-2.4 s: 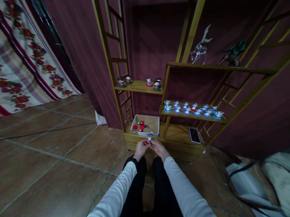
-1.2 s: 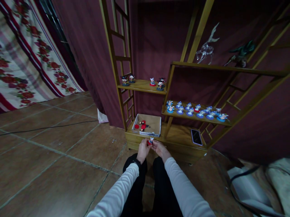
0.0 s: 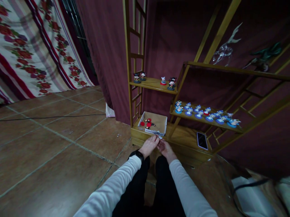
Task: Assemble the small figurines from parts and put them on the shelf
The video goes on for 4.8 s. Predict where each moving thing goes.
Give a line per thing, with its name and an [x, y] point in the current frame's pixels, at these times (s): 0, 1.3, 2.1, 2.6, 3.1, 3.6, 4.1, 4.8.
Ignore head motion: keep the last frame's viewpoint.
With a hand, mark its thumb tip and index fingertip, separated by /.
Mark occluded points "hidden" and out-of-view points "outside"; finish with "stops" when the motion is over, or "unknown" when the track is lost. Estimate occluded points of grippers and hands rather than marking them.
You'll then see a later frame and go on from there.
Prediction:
small white cat figurine with red base: [159, 139] [154, 138] [159, 139] [162, 142] [156, 138] stops
left hand: [156, 143]/[160, 140] [157, 143]/[153, 140] [156, 143]/[158, 139] [158, 144]/[162, 142] [158, 143]/[157, 139] stops

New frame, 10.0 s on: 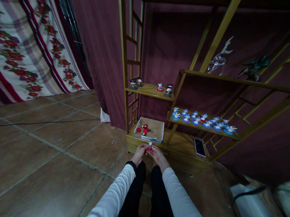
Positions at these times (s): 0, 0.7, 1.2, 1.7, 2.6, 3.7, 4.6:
left hand: [149, 146]/[149, 147] [150, 147]/[149, 144] [150, 147]/[150, 143] [150, 146]/[150, 145] [150, 147]/[151, 145] [151, 148]/[151, 144] [152, 151]/[150, 145]

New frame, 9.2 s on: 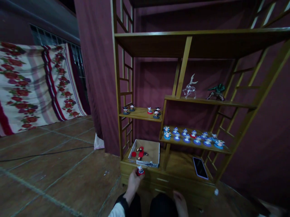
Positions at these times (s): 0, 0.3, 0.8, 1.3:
small white cat figurine with red base: [140, 171] [148, 171] [149, 175] [148, 175]
left hand: [144, 175]/[143, 171] [149, 178]/[149, 171] [152, 183]/[150, 173] [152, 183]/[150, 173]
right hand: [172, 186]/[172, 186] [157, 176]/[153, 174] [152, 179]/[151, 175] [152, 178]/[151, 174]

